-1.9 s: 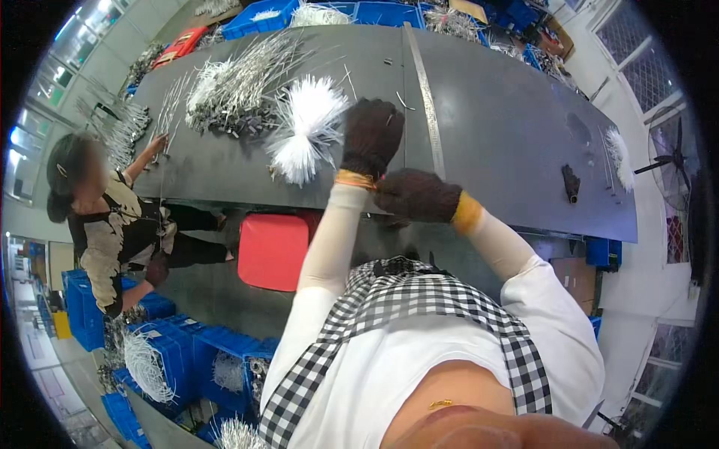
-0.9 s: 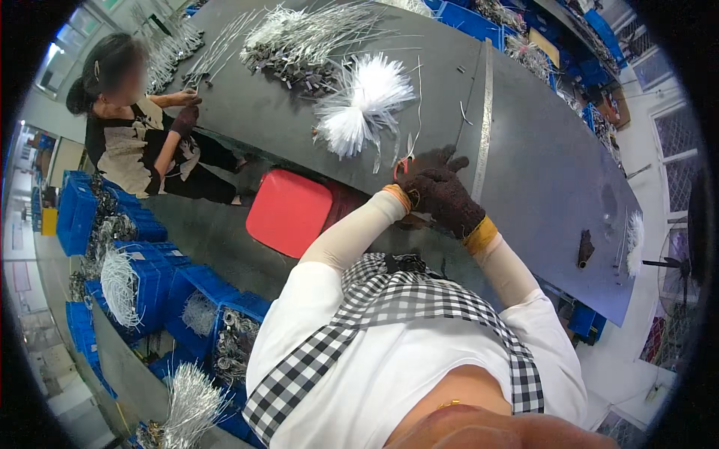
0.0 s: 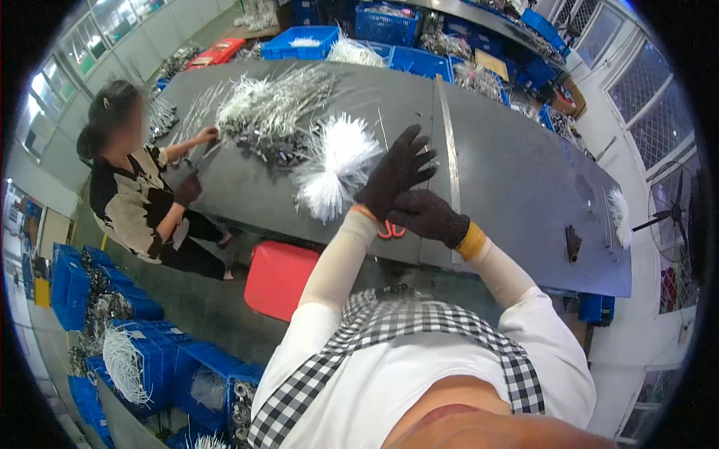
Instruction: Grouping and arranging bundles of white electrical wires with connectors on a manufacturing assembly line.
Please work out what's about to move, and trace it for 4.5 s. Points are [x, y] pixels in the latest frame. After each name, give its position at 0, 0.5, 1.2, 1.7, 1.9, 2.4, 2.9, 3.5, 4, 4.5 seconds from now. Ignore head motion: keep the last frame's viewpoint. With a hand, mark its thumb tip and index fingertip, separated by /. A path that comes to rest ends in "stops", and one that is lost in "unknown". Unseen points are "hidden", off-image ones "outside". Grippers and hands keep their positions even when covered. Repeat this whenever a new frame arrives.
dark knit work glove: [573, 241] [573, 241] [573, 241] [573, 241] [573, 241] [575, 243] [548, 213] [466, 226] [436, 248] [423, 254]
left hand: [402, 141]/[415, 129] [326, 137]/[358, 116] [375, 170]/[385, 159] [418, 246]/[424, 243] [452, 255]/[456, 255] [480, 239]/[484, 239] [474, 248]/[481, 235] [416, 249]/[420, 246] [432, 248]/[437, 232] [421, 258]/[426, 250]
right hand: [389, 222]/[389, 211] [382, 191]/[381, 189] [430, 267]/[433, 255] [534, 287]/[535, 286] [562, 265]/[561, 267] [563, 256]/[568, 261] [531, 228]/[535, 216] [464, 232]/[461, 219] [435, 250]/[428, 235] [414, 279]/[402, 262]

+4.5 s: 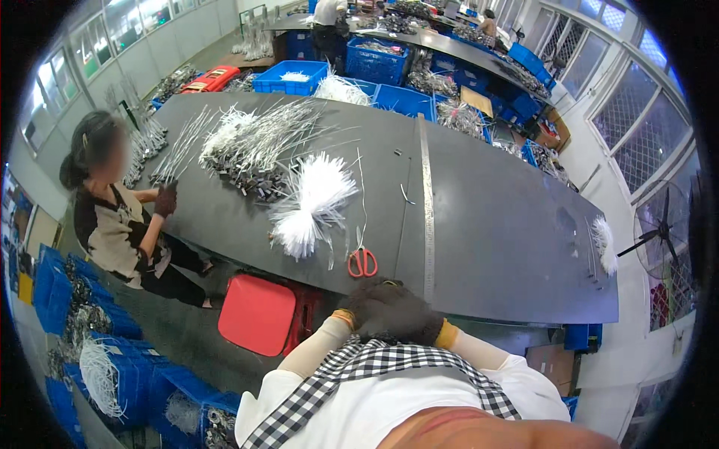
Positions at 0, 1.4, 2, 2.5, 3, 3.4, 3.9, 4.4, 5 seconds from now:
dark knit work glove: [388, 294] [403, 251] [399, 265] [374, 263] [395, 242] [414, 244] [394, 273] [405, 294] [403, 300]
left hand: [391, 298]/[396, 289] [403, 273]/[404, 247] [396, 274]/[398, 258] [395, 278]/[395, 268] [405, 280]/[399, 273] [416, 292]/[414, 287] [414, 321]/[424, 308] [398, 293]/[395, 283] [398, 299]/[399, 293]
right hand: [379, 317]/[367, 301] [409, 239]/[386, 244] [403, 277]/[398, 268] [376, 260]/[357, 259] [390, 242]/[374, 231] [394, 236]/[386, 224] [373, 283]/[368, 269] [376, 306]/[370, 292] [375, 311]/[365, 298]

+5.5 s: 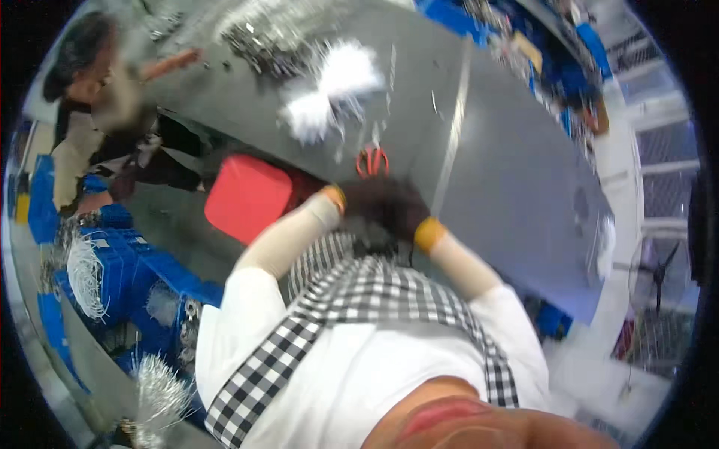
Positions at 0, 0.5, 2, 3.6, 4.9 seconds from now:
dark knit work glove: [407, 208] [413, 205] [414, 223] [445, 179] [450, 148]
left hand: [390, 204]/[404, 199] [401, 207]/[398, 200] [401, 221]/[400, 212] [441, 248]/[443, 233] [428, 209]/[428, 193]
right hand: [376, 205]/[367, 195] [383, 211]/[382, 197] [380, 222]/[377, 211] [412, 165]/[423, 131] [476, 120]/[440, 93]

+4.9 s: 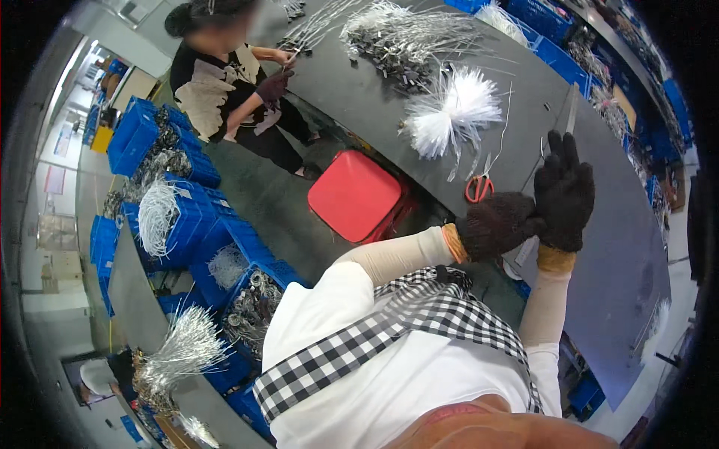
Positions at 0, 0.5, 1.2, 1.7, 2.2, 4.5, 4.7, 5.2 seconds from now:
dark knit work glove: [563, 191] [539, 215] [586, 355] [567, 429] [549, 448] hidden hidden hidden
left hand: [532, 242]/[535, 228] [521, 257]/[526, 244] [543, 380]/[550, 376] [555, 420]/[552, 417] [542, 428]/[539, 432] [477, 425]/[477, 426] [481, 429]/[481, 425] [492, 429]/[481, 422]
right hand: [588, 171]/[565, 139] [551, 194]/[538, 172] [595, 346]/[604, 327] [573, 442]/[587, 435] outside [464, 448]/[463, 441] outside outside

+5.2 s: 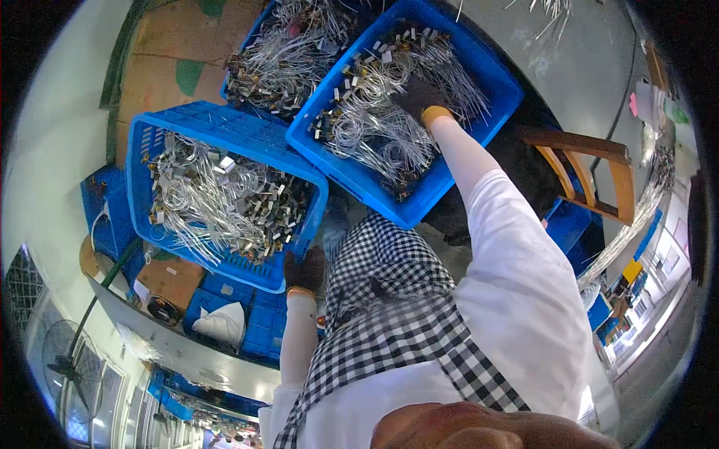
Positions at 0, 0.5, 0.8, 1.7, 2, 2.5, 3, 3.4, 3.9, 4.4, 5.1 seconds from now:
white wire bundle with metal connectors: hidden [411, 88] [411, 90] [414, 115] [319, 233] [327, 380] [314, 415] [295, 412] [284, 399] [290, 398] [282, 406]
coiled white wire bundle with metal connectors: hidden [403, 99] [411, 99] [424, 113] [352, 187] [338, 345] [320, 386] [306, 395] [301, 381] [296, 380] [295, 376]
left hand: [286, 250]/[309, 243] [285, 254]/[307, 248] [291, 256]/[304, 246] [338, 250]/[332, 235] [306, 310]/[246, 299] [334, 368]/[320, 363] [320, 395]/[315, 390] [309, 389]/[300, 387] [308, 380]/[312, 380] [306, 379]/[297, 380] [286, 396]/[283, 392]
right hand: [393, 94]/[410, 84] [386, 104]/[394, 94] [397, 103]/[395, 92] [417, 140]/[408, 134] [350, 234]/[351, 230] [341, 344]/[336, 338] [332, 398]/[321, 398] [306, 407]/[303, 408] [299, 386]/[296, 386] [304, 389]/[300, 388] [292, 380]/[286, 376]

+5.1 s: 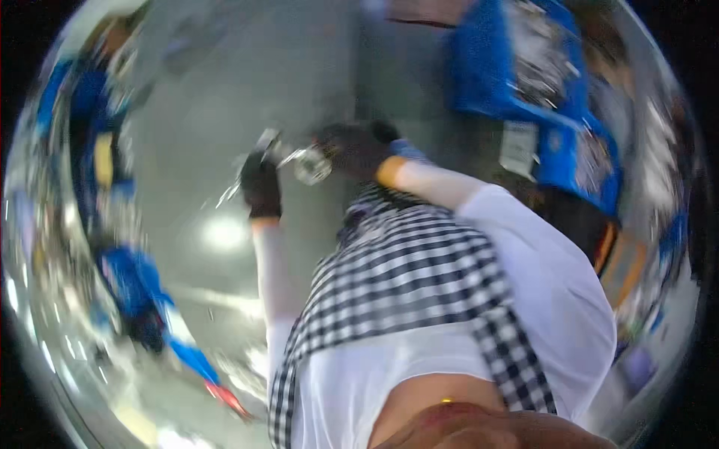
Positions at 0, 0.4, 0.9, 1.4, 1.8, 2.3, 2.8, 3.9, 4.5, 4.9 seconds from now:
white wire bundle with metal connectors: [265, 152] [163, 255] [196, 383] [214, 391] [214, 402] [215, 416] [262, 372] [231, 334] stops
coiled white wire bundle with metal connectors: [311, 164] [313, 174] [313, 178] [313, 178] [313, 178] [313, 178] [313, 178] [318, 181] [242, 208] [225, 210]
left hand: [270, 159]/[269, 154] [195, 228]/[191, 223] [223, 282]/[210, 277] [223, 293]/[218, 294] [233, 285]/[220, 288] [254, 308]/[253, 295] [285, 315]/[288, 316] [318, 200]/[295, 186] [238, 220]/[239, 211] [223, 227]/[228, 217]
right hand: [324, 155]/[320, 144] [310, 163]/[288, 151] [204, 286]/[192, 292] [225, 265]/[215, 267] [234, 281]/[227, 270] [205, 300]/[203, 291] [208, 61]/[188, 74] [325, 172]/[322, 166] [269, 211]/[250, 199] [234, 204]/[223, 199]

